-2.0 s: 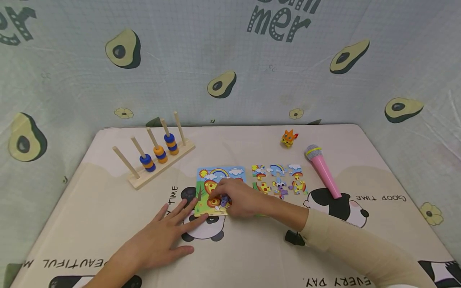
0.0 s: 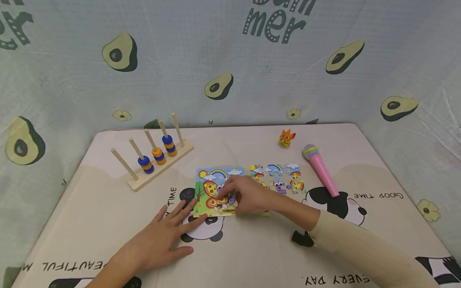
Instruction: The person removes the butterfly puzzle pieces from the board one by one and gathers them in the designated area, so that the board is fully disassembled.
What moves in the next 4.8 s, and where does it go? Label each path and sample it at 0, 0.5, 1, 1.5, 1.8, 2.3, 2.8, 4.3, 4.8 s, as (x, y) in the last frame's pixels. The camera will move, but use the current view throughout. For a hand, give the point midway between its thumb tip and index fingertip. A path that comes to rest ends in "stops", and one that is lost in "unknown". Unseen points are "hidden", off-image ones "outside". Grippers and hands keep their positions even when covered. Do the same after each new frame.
puzzle piece with purple butterfly body: (228, 203) (241, 201) (256, 202) (270, 205) (275, 206) (280, 207) (280, 207) hidden hidden
right hand: (224, 205) (237, 205) (250, 206) (265, 208) (272, 209) (276, 210) (276, 210) (247, 201) (234, 199)

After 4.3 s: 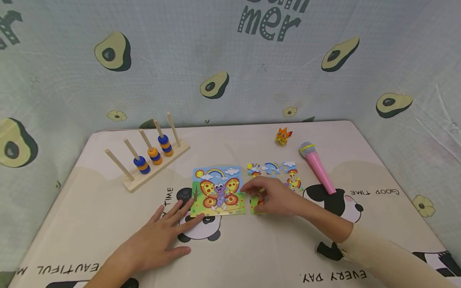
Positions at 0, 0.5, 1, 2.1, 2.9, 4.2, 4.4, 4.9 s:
corner puzzle piece with orange lower wing: (236, 204) (236, 204) (234, 203) (232, 198) (234, 198) (236, 198) (239, 196) (247, 193)
right hand: (244, 200) (231, 198) (227, 200) (228, 198) (231, 195) (232, 197) (233, 195) (241, 192)

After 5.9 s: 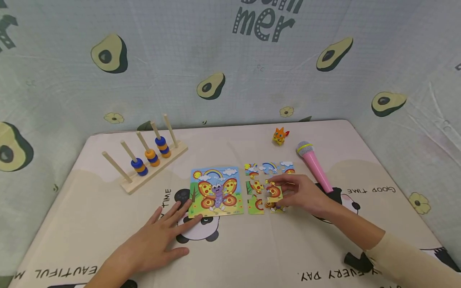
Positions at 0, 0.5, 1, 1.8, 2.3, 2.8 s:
corner puzzle piece with orange lower wing: (275, 194) (288, 196) (297, 200) stops
right hand: (269, 192) (282, 194) (291, 199) (293, 201) stops

